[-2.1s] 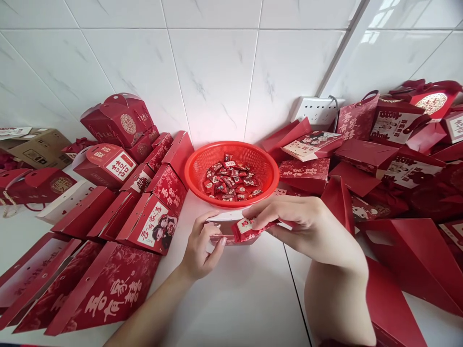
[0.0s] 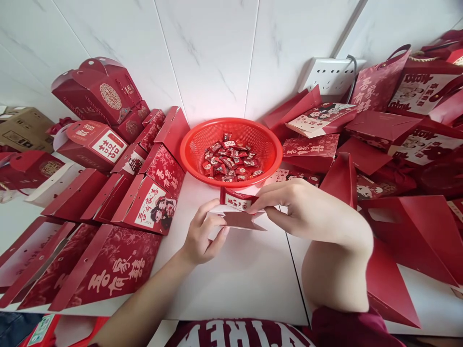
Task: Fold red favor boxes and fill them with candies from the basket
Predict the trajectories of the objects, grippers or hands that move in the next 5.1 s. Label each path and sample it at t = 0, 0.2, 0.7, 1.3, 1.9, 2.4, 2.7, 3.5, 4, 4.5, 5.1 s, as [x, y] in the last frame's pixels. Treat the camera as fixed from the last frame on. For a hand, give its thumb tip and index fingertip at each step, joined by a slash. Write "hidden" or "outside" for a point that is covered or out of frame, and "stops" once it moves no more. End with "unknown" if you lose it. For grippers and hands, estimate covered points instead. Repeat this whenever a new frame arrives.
red floral favor box with white characters: [239, 219] [237, 219] [237, 217] [239, 219] [232, 214] [231, 229] [231, 233] [231, 225] [229, 225] [230, 211] [240, 223]
red candy packet with white label: [238, 201] [244, 213] [244, 204] [244, 220] [236, 217] [235, 229] [237, 233] hidden hidden hidden hidden
left hand: [223, 227]/[226, 225] [223, 227]/[227, 224] [224, 228]/[228, 224] [225, 232]/[230, 231] [217, 229]/[223, 228] [219, 241]/[225, 240] [226, 257]/[228, 248] [221, 238]/[220, 241] [220, 237]/[219, 238] [222, 237]/[222, 236] [225, 241]/[228, 238]
right hand: [269, 208]/[252, 221] [277, 214]/[260, 227] [278, 210]/[258, 219] [265, 198]/[257, 203] [242, 158]/[241, 161] [229, 169]/[232, 165] [219, 179]/[216, 175] [246, 195]/[237, 174] [244, 205]/[233, 202] [264, 173]/[259, 172] [225, 187]/[219, 189]

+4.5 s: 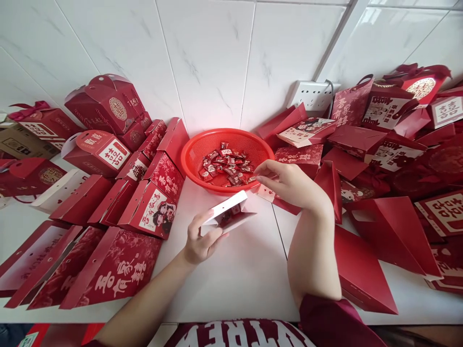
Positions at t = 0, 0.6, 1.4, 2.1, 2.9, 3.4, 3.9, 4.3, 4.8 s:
red floral favor box with white characters: [230, 213] [239, 223] [245, 229] [243, 227] [236, 217] [238, 218] [242, 221] [237, 227] [247, 234]
shiny red and gold candy packet: hidden hidden hidden hidden hidden [219, 164] [271, 200] [248, 223] hidden
left hand: [223, 237]/[223, 236] [226, 241]/[229, 238] [230, 247]/[233, 243] [229, 245]/[234, 241] [224, 228]/[226, 217] [225, 231]/[227, 221] [228, 233]/[233, 226] [231, 239]/[238, 238] [230, 249]/[233, 250]
right hand: [260, 178]/[255, 178] [224, 192]/[218, 194] [238, 163]/[233, 159] [222, 167]/[222, 168] [219, 170]/[220, 167] [218, 162]/[219, 159] [271, 209]/[263, 196] [258, 223]/[255, 224] [273, 212]/[267, 210]

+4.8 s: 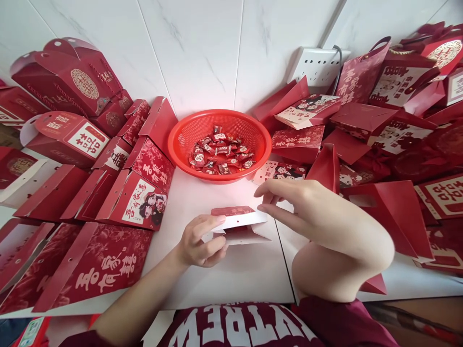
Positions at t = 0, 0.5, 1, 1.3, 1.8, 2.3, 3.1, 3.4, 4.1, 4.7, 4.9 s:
red floral favor box with white characters: [239, 226] [228, 206] [234, 220] [228, 213] [225, 215] [221, 214] [224, 219] [224, 222] [219, 249] [220, 229] [221, 231]
left hand: [221, 241]/[224, 243] [219, 220]/[188, 189] [233, 234]/[218, 212] [226, 225]/[209, 203] [211, 211]/[212, 205] [210, 204]/[212, 200] [211, 206]/[212, 203] [209, 208]/[211, 206] [187, 250]/[198, 237] [201, 226]/[183, 209] [210, 229]/[211, 220]
right hand: [265, 203]/[259, 200] [263, 198]/[258, 185] [256, 206]/[254, 216] [249, 204]/[251, 214] [248, 205]/[245, 209] [230, 201]/[236, 209] [235, 201]/[249, 207] [234, 205]/[238, 214] [245, 231]/[229, 235] [234, 216]/[226, 210] [233, 211]/[231, 217]

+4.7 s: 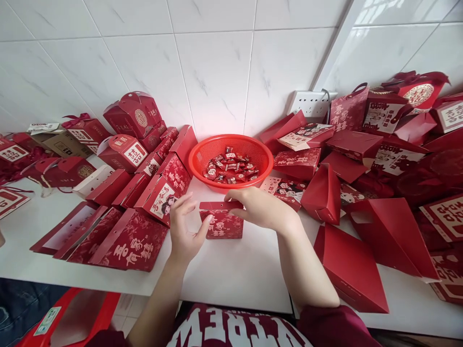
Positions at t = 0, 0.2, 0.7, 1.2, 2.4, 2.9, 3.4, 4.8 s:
red floral favor box with white characters: [223, 221] [224, 223] [224, 225] [225, 226] [214, 234] hidden hidden hidden
left hand: [208, 217]/[197, 200] [215, 222]/[217, 213] [217, 237]/[225, 238] [215, 219]/[213, 211] [208, 218]/[202, 230] unknown
right hand: [235, 212]/[229, 207] [234, 207]/[233, 212] [232, 209]/[242, 221] [230, 205]/[251, 219] [241, 207]/[236, 209] [252, 204]/[248, 206] [244, 202]/[242, 203] [247, 182]/[248, 186]

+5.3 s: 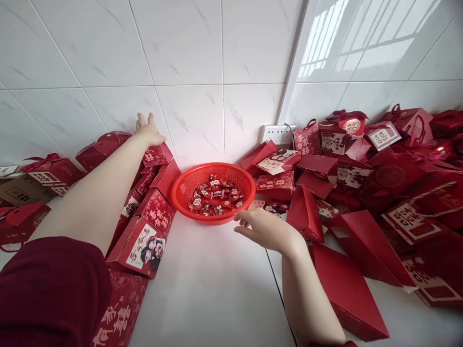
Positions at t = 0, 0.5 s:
left hand: [173, 141]/[150, 114] [243, 145]/[237, 121]
right hand: [238, 226]/[237, 225] [295, 193]/[295, 194]

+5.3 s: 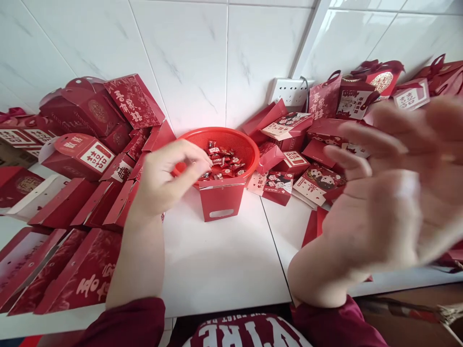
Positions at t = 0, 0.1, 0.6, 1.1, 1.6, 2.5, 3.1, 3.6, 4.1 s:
plain red favor box with handle slot: [221, 198] [223, 199] [221, 206] [221, 206] [223, 209] [235, 201] [217, 226] [216, 212] [213, 211]
left hand: [204, 160]/[208, 167] [223, 186]/[223, 180] [221, 197]/[229, 185] [219, 190]/[223, 192] [227, 197]/[210, 213] [233, 203]/[237, 200] [211, 197]/[225, 182] [208, 192]/[218, 189] [214, 190]/[215, 197]

